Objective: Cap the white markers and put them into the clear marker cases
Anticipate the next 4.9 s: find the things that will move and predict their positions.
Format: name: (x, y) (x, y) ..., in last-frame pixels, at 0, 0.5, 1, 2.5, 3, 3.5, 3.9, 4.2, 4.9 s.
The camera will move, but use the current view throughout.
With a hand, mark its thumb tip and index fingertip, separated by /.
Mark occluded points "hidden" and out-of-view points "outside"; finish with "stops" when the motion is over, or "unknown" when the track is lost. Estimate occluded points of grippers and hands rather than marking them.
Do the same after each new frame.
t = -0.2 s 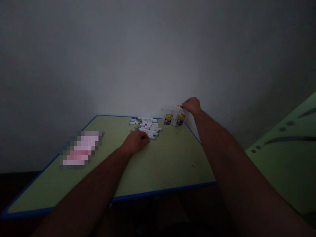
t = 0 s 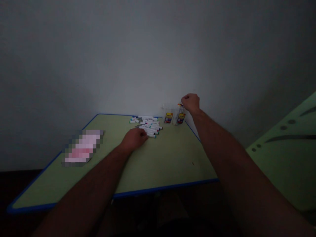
white marker with teal end: (148, 134) (148, 134) (148, 134) (147, 140) (153, 137) (163, 132) (166, 129) stops
left hand: (146, 136)/(146, 137) (129, 129)/(131, 127) (125, 129)/(128, 126) (125, 127)/(128, 126) (126, 127)/(128, 126) (128, 127)/(129, 127) (140, 126)/(141, 126) (151, 123)/(152, 121) (152, 127)/(152, 123)
right hand: (184, 100)/(183, 100) (164, 121)/(163, 121) (160, 130)/(156, 128) (153, 140)/(149, 134) (154, 137)/(151, 133) (161, 130)/(158, 128) (165, 127)/(162, 128) stops

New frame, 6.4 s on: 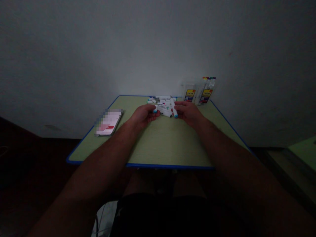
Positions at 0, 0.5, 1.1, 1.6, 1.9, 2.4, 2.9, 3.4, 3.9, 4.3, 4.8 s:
left hand: (156, 108)/(158, 106) (156, 108)/(157, 108) (158, 109)/(157, 109) (158, 109)/(155, 109) (159, 109)/(156, 108) (158, 109)/(156, 109) (158, 109)/(156, 109) (158, 109)/(155, 110) (158, 109)/(155, 109) (158, 108)/(155, 109) (154, 108)/(152, 108)

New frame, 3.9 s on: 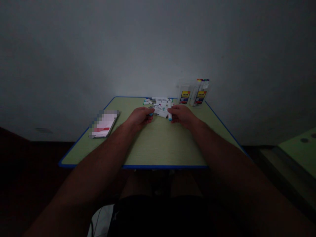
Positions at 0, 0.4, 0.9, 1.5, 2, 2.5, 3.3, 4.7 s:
white marker with teal end: (170, 111) (171, 109) (170, 107) (166, 109) (165, 110) (164, 111) (163, 108) (165, 108)
left hand: (154, 110)/(152, 111) (154, 110)/(151, 110) (151, 110)/(148, 109) (150, 110)/(148, 109) (153, 112)/(151, 110) (155, 113)/(153, 112) (154, 111)/(151, 110) (159, 111)/(156, 105)
right hand: (167, 111)/(168, 111) (169, 110)/(169, 110) (172, 108)/(173, 109) (172, 109)/(174, 109) (170, 110)/(173, 111) (169, 111)/(172, 112) (172, 107)/(174, 105) (170, 112)/(171, 110)

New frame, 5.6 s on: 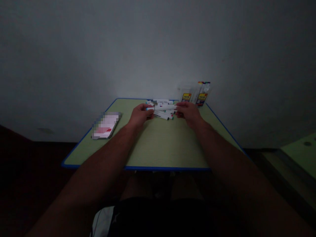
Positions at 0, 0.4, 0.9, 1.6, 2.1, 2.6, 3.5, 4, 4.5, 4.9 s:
right hand: (175, 108)/(177, 105) (173, 107)/(176, 104) (172, 108)/(175, 103) (170, 109)/(173, 104) (173, 108)/(176, 106) (172, 111)/(175, 109) (174, 109)/(175, 107) (173, 112)/(174, 108) (172, 113)/(174, 109) (171, 113)/(172, 110)

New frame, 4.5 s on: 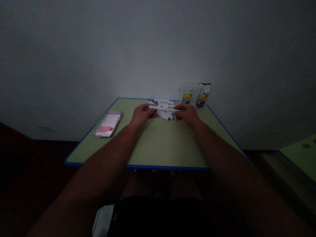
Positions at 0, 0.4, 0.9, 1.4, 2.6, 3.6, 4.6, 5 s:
white marker with teal end: (164, 109) (164, 109) (164, 109) (164, 109) (156, 109) (161, 114) (166, 109) (169, 108)
left hand: (155, 110)/(155, 107) (155, 110)/(155, 107) (154, 108)/(154, 108) (155, 108)/(153, 108) (154, 108)/(153, 108) (163, 114)/(161, 115) (159, 116)/(159, 111) (157, 113)/(156, 110)
right hand: (173, 114)/(174, 109) (172, 114)/(173, 110) (171, 112)/(172, 112) (170, 113)/(172, 113) (167, 117)/(167, 116) (170, 106)/(171, 109) (179, 105)/(179, 105) (181, 104)/(180, 103)

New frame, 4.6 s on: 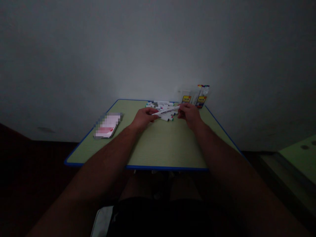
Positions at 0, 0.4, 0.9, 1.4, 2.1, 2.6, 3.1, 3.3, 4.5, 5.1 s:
white marker with teal end: (165, 111) (168, 109) (167, 109) (168, 108) (188, 98) (225, 75) (213, 86) (206, 93) (201, 99) (202, 98)
left hand: (159, 117)/(158, 113) (157, 114)/(156, 112) (156, 115)/(155, 110) (156, 112)/(156, 110) (158, 117)/(159, 116) (159, 120)/(160, 120) stops
right hand: (178, 106)/(178, 106) (181, 106)/(180, 105) (179, 104)/(181, 105) (180, 102)/(182, 105) (201, 88)/(202, 89) (247, 62)/(250, 61) (228, 73)/(230, 71) (217, 79)/(218, 78) (206, 87)/(207, 86) (208, 84)/(209, 84)

